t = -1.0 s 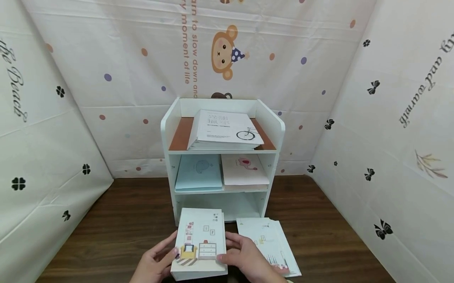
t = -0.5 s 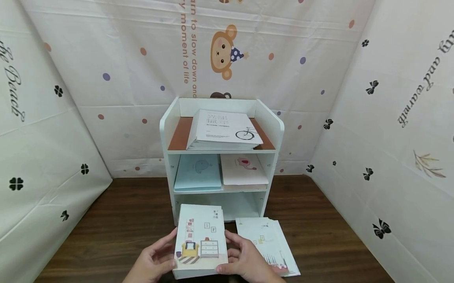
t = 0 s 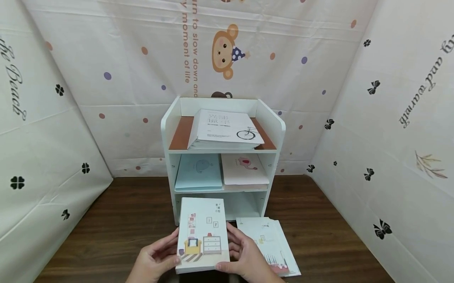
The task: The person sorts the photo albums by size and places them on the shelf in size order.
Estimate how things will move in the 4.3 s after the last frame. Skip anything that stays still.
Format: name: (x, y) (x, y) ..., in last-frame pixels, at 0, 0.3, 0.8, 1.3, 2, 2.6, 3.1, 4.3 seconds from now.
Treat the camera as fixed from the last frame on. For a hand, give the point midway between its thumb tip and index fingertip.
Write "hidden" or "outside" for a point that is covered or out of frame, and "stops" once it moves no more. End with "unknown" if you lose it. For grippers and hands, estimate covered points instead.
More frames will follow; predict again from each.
album stack with yellow armchair cover: (203, 233) (203, 235) (202, 232) (202, 228) (200, 224) (199, 223) (198, 221) (198, 215)
left hand: (179, 247) (179, 250) (180, 248) (182, 244) (182, 239) (180, 237) (180, 234) (182, 229)
right hand: (222, 245) (221, 246) (221, 247) (219, 244) (217, 239) (213, 241) (212, 241) (213, 234)

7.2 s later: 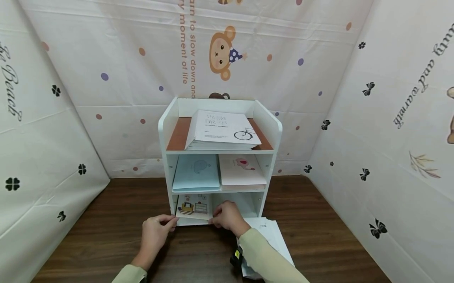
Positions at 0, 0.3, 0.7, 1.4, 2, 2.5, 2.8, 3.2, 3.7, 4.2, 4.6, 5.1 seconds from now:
album stack with blue tent cover: (268, 239) (268, 239) (268, 239) (268, 239) (268, 239) (268, 239) (268, 239) (268, 239) (268, 239) (268, 239) (266, 248) (265, 248)
left hand: (177, 221) (178, 221) (179, 220) (180, 221) (193, 224) (207, 233) (213, 238) (218, 243) (225, 247) (235, 250) (241, 253) (246, 254)
right hand: (211, 223) (212, 221) (212, 220) (214, 218) (218, 221) (231, 225) (242, 231) (260, 240) (279, 246) (288, 250) stops

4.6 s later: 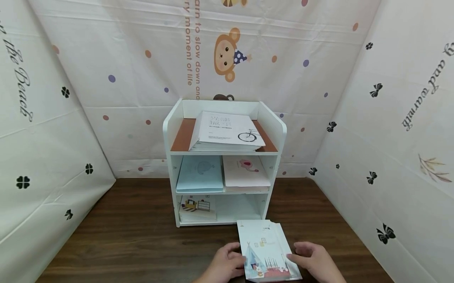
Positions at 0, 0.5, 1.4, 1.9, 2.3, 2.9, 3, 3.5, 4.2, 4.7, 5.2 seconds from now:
album stack with blue tent cover: (267, 250) (267, 249) (268, 250) (265, 245) (261, 245) (252, 240) (250, 238) (244, 231) (247, 222) (246, 217) (247, 216)
left hand: (244, 255) (249, 256) (251, 251) (245, 249) (242, 253) (233, 251) (232, 250) (229, 246) (234, 235) (235, 231) (235, 230)
right hand: (293, 254) (292, 252) (292, 254) (284, 252) (280, 251) (272, 252) (271, 251) (267, 247) (265, 239) stops

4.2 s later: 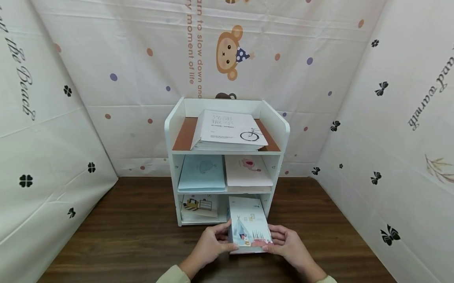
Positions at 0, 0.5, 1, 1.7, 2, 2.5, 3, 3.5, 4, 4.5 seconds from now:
album stack with blue tent cover: (249, 224) (248, 221) (249, 219) (248, 214) (248, 212) (247, 210) (247, 209) (246, 208) stops
left hand: (236, 235) (237, 231) (236, 229) (236, 226) (236, 224) (234, 222) (234, 221) (233, 220) stops
right hand: (267, 239) (267, 237) (265, 236) (265, 232) (265, 230) (264, 228) (264, 226) (265, 225) stops

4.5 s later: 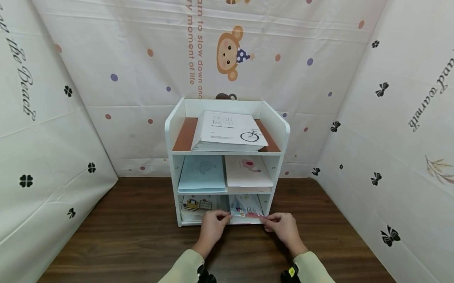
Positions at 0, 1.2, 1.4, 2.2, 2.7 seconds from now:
left hand: (233, 218) (231, 218) (229, 218) (223, 218) (214, 217)
right hand: (265, 223) (265, 222) (266, 222) (269, 217) (275, 207)

